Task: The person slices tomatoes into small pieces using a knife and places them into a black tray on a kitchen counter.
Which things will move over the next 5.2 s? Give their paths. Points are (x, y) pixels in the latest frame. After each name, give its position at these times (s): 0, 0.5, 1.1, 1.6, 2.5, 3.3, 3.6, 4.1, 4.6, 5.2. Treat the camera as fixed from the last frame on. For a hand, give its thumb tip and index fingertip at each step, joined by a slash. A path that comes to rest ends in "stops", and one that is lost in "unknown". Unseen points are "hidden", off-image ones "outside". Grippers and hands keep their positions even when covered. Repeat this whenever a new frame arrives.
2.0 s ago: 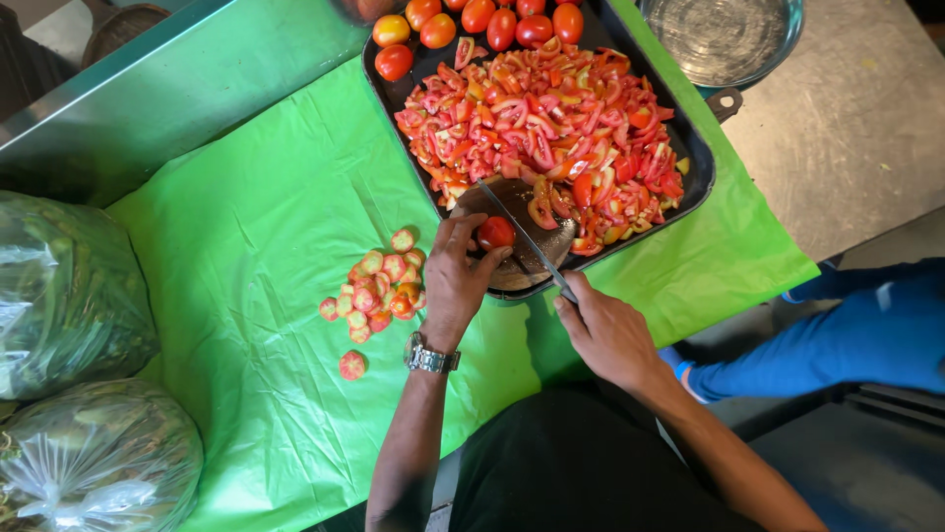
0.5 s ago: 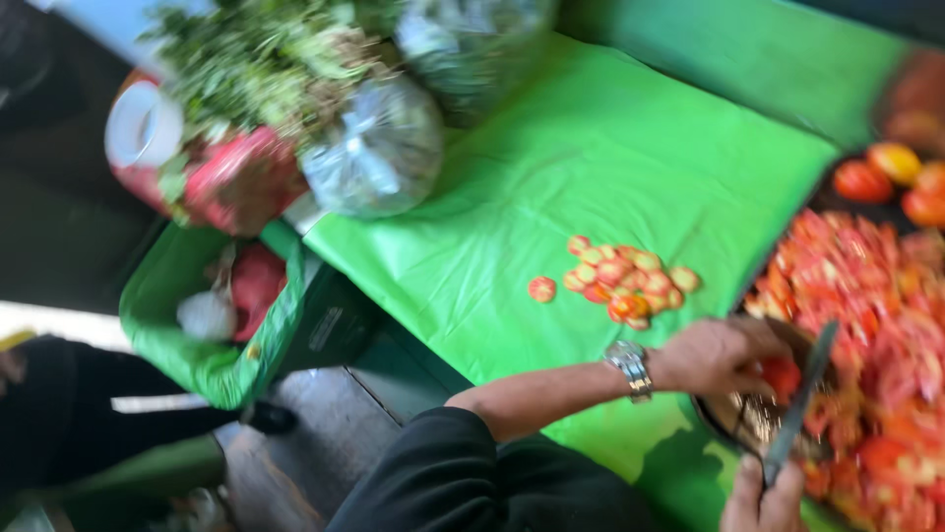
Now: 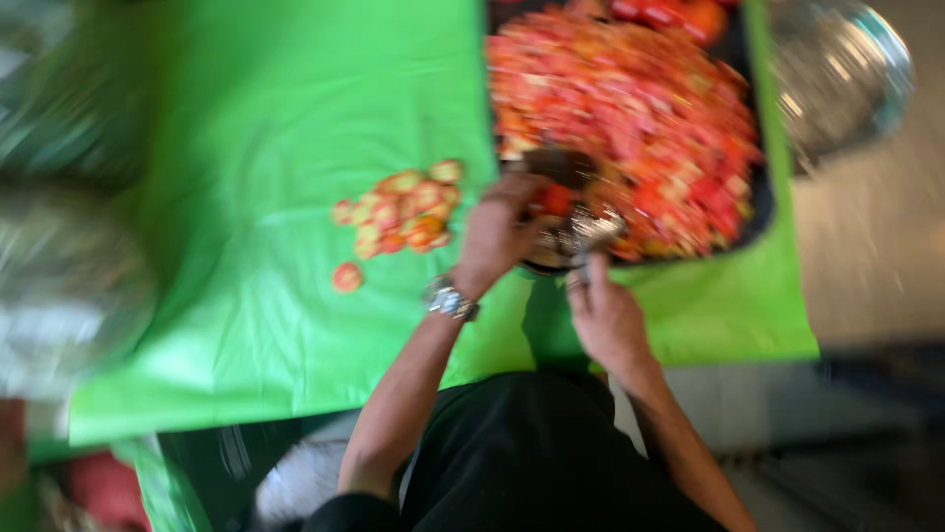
kitchen knife: (582, 244) (604, 240) (604, 242) (600, 291) (601, 297) (588, 289) (610, 256) (625, 257) (609, 244) (610, 252)
red tomato: (554, 199) (586, 220) (585, 222) (584, 220) (585, 219) (582, 220) (582, 218) (571, 216) (582, 213) (579, 210)
left hand: (556, 220)/(548, 184) (587, 239)/(583, 197) (585, 240)/(581, 200) (586, 238)/(582, 199) (583, 239)/(580, 200) (584, 237)/(580, 200) (583, 238)/(580, 198) (570, 231)/(572, 195) (582, 224)/(585, 192) (582, 221)/(583, 191)
right hand: (580, 284)/(591, 272) (600, 305)/(615, 294) (598, 306)/(615, 297) (592, 337)/(609, 328) (596, 353)/(612, 345) (583, 340)/(601, 333) (606, 327)/(622, 319) (620, 316)/(631, 314) (605, 305)/(618, 300) (606, 317)/(622, 311)

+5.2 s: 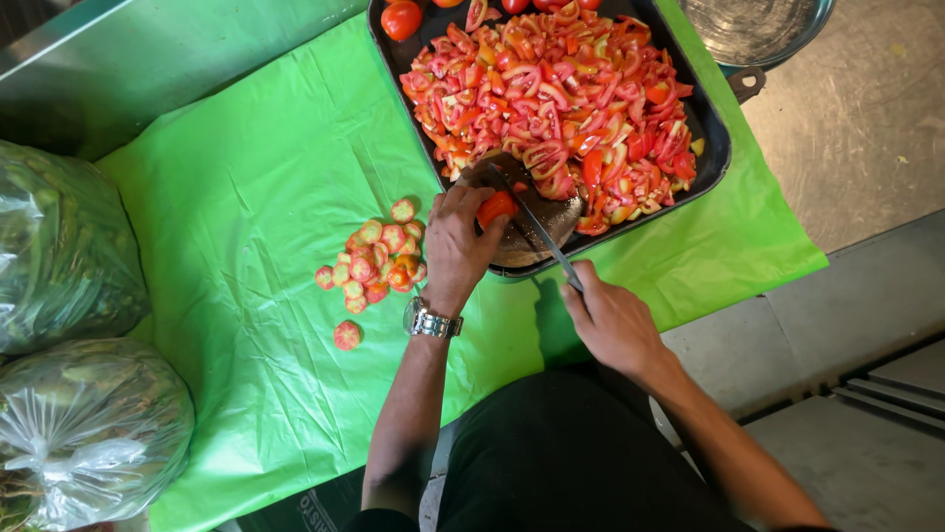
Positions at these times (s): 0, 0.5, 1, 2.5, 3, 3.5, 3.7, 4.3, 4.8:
kitchen knife: (542, 232) (553, 245) (561, 252) (531, 205) (538, 216) (549, 228) (529, 211) (526, 211) (530, 223)
right hand: (565, 293)/(578, 280) (579, 307)/(592, 297) (585, 315)/(596, 302) (556, 268)/(567, 261) (566, 276)/(575, 265) (577, 295)/(584, 286) (554, 274)/(565, 266) (548, 272)/(560, 264) (561, 284)/(571, 274)

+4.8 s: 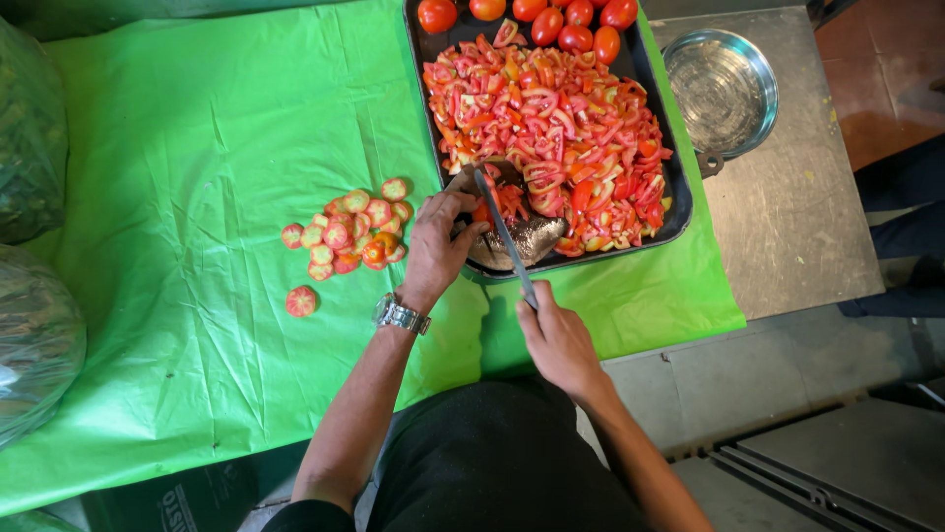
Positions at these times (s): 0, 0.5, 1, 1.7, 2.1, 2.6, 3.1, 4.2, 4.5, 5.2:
kitchen knife: (508, 242) (527, 266) (502, 248) (504, 237) (506, 234) (491, 224) (524, 259) (590, 188) (541, 258) (561, 215)
red tomato: (436, 15) (436, 15) (436, 15) (436, 15) (436, 15) (436, 15) (436, 15) (436, 15) (455, 21) (522, 193)
left hand: (483, 227)/(471, 206) (481, 227)/(471, 208) (477, 223)/(472, 206) (480, 227)/(476, 204) (481, 227)/(475, 204) (477, 223)/(474, 202) (469, 221)/(467, 202) (446, 45)/(439, 1) (453, 33)/outside (534, 212)/(529, 167)
right hand: (523, 305)/(532, 299) (536, 333)/(542, 328) (509, 302)/(518, 294) (514, 299)/(523, 292) (514, 295)/(523, 286) (496, 286)/(507, 279) (539, 320)/(545, 313) (610, 252)/(619, 238) (547, 305)/(554, 289) (570, 284)/(577, 267)

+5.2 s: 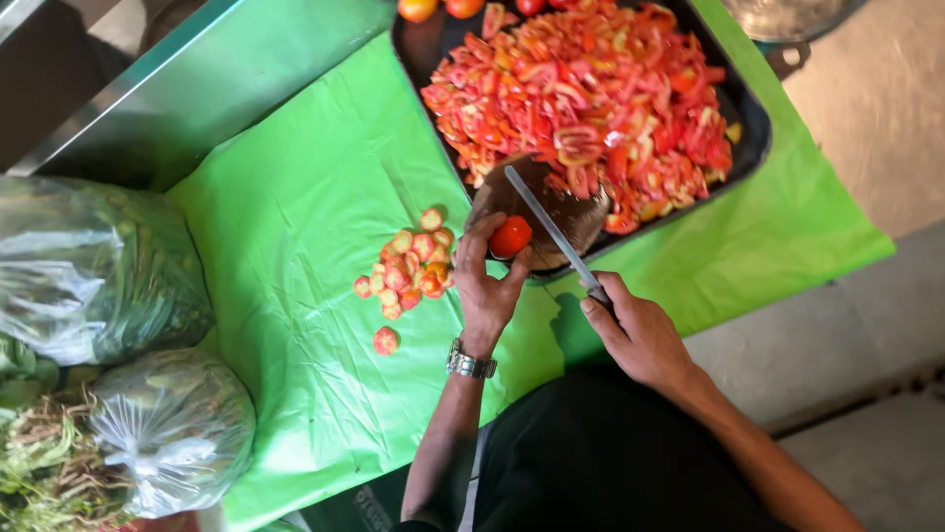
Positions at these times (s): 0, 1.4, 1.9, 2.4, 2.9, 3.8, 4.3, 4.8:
kitchen knife: (560, 239) (545, 294) (550, 308) (552, 263) (525, 258) (509, 251) (525, 288) (570, 306)
red tomato: (509, 236) (507, 268) (432, 288) (469, 257) (472, 246) stops
left hand: (526, 249)/(503, 214) (520, 280)/(496, 251) (448, 298)/(420, 273) (474, 267)/(460, 235) (488, 259)/(460, 231) (480, 258)/(464, 237) (481, 258)/(464, 235) (487, 259)/(471, 225)
right hand: (587, 305)/(595, 283) (573, 341)/(576, 313) (575, 359)/(581, 337) (574, 327)/(573, 306) (552, 322)/(555, 297) (536, 307)/(541, 287) (545, 334)/(556, 322) (601, 376)/(610, 356)

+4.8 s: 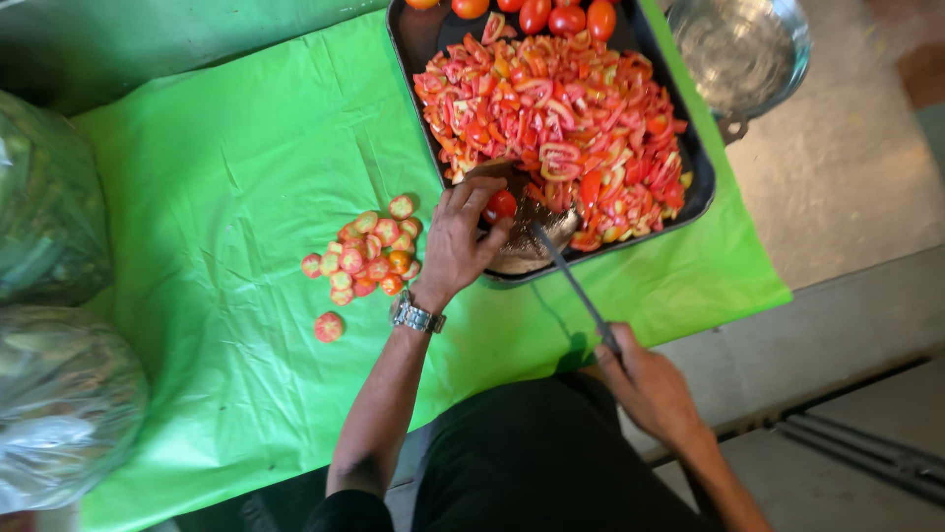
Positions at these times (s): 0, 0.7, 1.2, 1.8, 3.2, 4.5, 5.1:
kitchen knife: (573, 282) (520, 235) (525, 241) (538, 257) (520, 234) (522, 257) (514, 226)
left hand: (505, 222)/(496, 184) (503, 240)/(497, 198) (504, 235)/(495, 199) (502, 233)/(493, 198) (501, 233)/(489, 199) stops
right hand: (594, 352)/(603, 335) (541, 291)/(552, 279) (541, 301)/(551, 291) (555, 319)/(562, 308) (536, 291)/(548, 286) (533, 305)/(547, 289) (525, 285)/(539, 272)

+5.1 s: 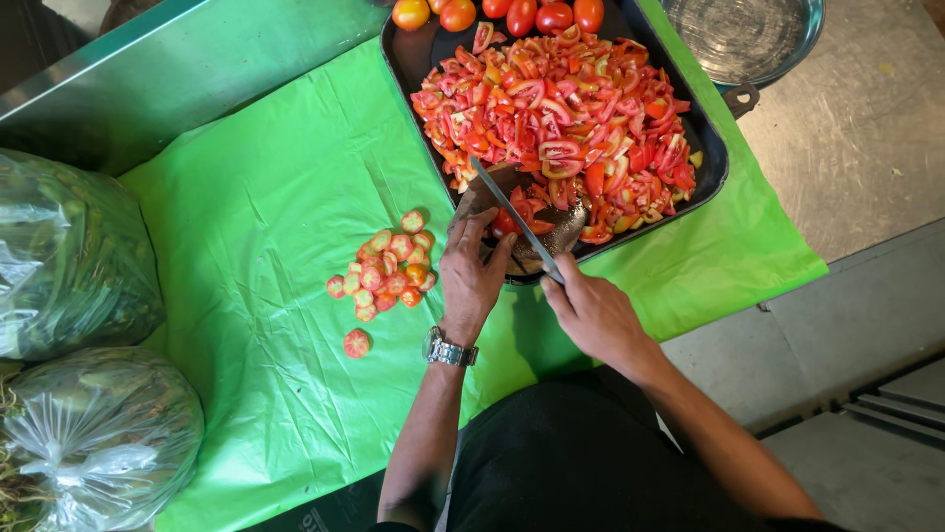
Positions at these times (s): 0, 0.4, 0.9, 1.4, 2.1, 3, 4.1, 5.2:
kitchen knife: (524, 228) (552, 273) (563, 239) (543, 231) (552, 247) (561, 245) (571, 252) (578, 262)
right hand: (544, 286)/(557, 270) (574, 326)/(588, 311) (584, 298)/(595, 290) (565, 285)/(574, 273) (573, 300)/(589, 285) (594, 307)/(605, 295) (601, 313)/(611, 300) (607, 319)/(616, 305)

